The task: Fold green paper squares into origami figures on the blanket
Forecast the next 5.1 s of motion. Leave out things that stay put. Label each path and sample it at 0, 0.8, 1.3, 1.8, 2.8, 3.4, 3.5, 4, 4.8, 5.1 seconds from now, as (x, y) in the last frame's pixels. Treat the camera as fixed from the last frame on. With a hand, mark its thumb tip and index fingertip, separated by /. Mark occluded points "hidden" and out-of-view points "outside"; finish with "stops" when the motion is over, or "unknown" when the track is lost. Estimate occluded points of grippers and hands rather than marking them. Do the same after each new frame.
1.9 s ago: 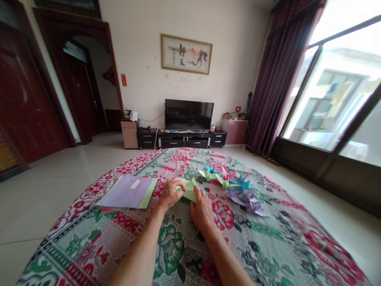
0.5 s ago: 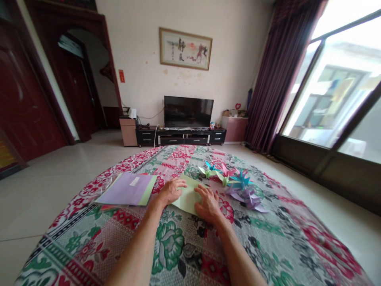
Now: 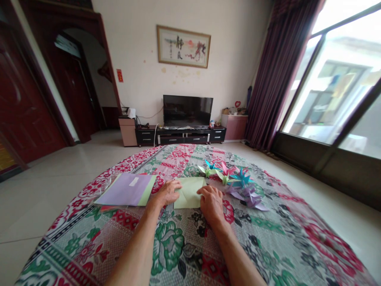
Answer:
light green paper square: (190, 192) (190, 188) (192, 191) (191, 188) stops
left hand: (176, 194)/(183, 189) (173, 198)/(185, 193) (179, 199)/(182, 200) unknown
right hand: (202, 197)/(196, 194) (193, 201)/(190, 204) (209, 199)/(201, 197) (206, 201)/(197, 201) (197, 198)/(194, 198) (195, 199)/(192, 198) (195, 200)/(191, 198) (194, 200)/(191, 197) (202, 204)/(191, 203) (204, 205)/(192, 204)

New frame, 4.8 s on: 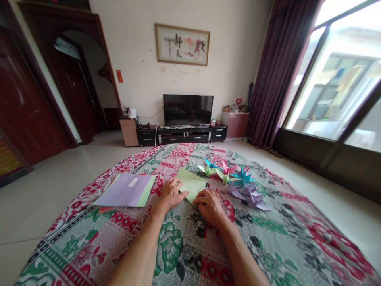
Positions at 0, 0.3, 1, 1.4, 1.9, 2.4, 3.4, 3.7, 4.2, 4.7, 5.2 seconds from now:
left hand: (186, 191)/(184, 185) (186, 192)/(185, 184) (189, 195)/(186, 182) (189, 195)/(187, 185) (191, 195)/(188, 184) (193, 196)/(188, 183) (192, 196)/(188, 184) (192, 196)/(188, 184) (189, 191)/(188, 183) stops
right hand: (201, 204)/(191, 203) (203, 205)/(191, 205) (205, 207)/(192, 207) (205, 207)/(192, 208) (205, 207)/(191, 207) (208, 207)/(193, 207) (206, 208)/(189, 205) (206, 209)/(190, 206) (201, 209)/(188, 210) (200, 209)/(189, 211) (199, 209)/(189, 213)

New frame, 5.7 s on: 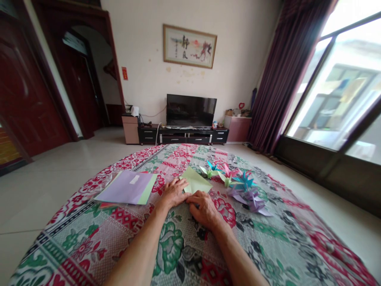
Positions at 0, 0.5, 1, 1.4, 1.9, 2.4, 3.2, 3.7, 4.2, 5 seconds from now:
left hand: (189, 193)/(190, 184) (189, 192)/(190, 184) (188, 190)/(190, 185) (187, 190)/(189, 183) (185, 183)/(186, 183) (182, 179)/(184, 178) (183, 179)/(185, 180) (186, 190)/(189, 188) (184, 190)/(188, 190) (189, 190)/(188, 192)
right hand: (192, 205)/(185, 204) (193, 207)/(184, 205) (192, 205)/(184, 203) (192, 206)/(184, 205) (192, 205)/(184, 204) (192, 205)/(184, 205) (192, 205)/(182, 202) (213, 201)/(202, 188) (207, 196)/(201, 195) (201, 185)/(199, 177)

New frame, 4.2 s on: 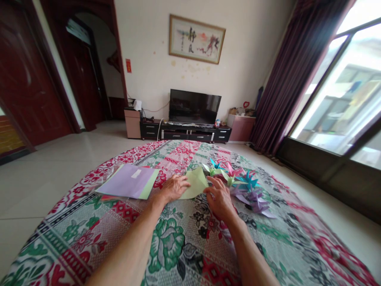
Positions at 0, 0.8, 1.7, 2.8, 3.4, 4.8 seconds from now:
right hand: (209, 194)/(203, 193) (204, 183)/(202, 175) (202, 187)/(200, 188) (202, 185)/(200, 187) (202, 185)/(198, 185) (200, 188)/(192, 184)

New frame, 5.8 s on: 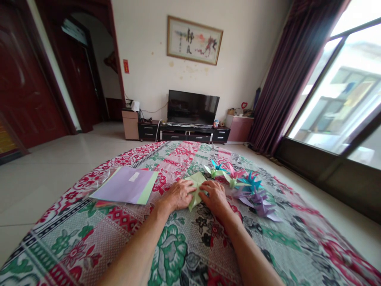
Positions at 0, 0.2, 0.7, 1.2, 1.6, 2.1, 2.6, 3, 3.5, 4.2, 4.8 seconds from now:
left hand: (192, 195)/(197, 192) (193, 196)/(198, 194) (193, 196)/(200, 191) (196, 197)/(200, 191) (196, 198)/(202, 188) (196, 197)/(201, 190) (191, 194)/(201, 184) (191, 194)/(201, 187) (191, 193)/(200, 190) (192, 193)/(200, 193) (195, 194)/(199, 194)
right hand: (201, 192)/(198, 189) (201, 192)/(198, 191) (200, 195)/(197, 191) (201, 195)/(197, 190) (202, 195)/(197, 189) (203, 194)/(197, 189) (203, 194)/(197, 190) (202, 194)/(197, 189) (203, 199)/(205, 193) (201, 210)/(199, 200) (199, 210)/(196, 200)

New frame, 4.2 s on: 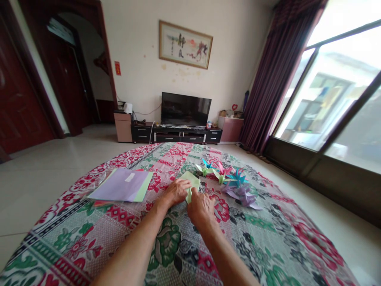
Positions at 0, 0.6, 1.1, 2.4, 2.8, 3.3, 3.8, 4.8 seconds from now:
left hand: (185, 190)/(192, 189) (187, 191)/(192, 190) (185, 190)/(192, 187) (183, 191)/(190, 176) (183, 191)/(189, 171) (184, 190)/(193, 187) stops
right hand: (193, 203)/(191, 195) (191, 204)/(188, 196) (196, 196)/(193, 195) (192, 199)/(191, 195) (192, 199)/(191, 195) (195, 197)/(190, 195) (194, 201)/(191, 195) (193, 206)/(190, 195)

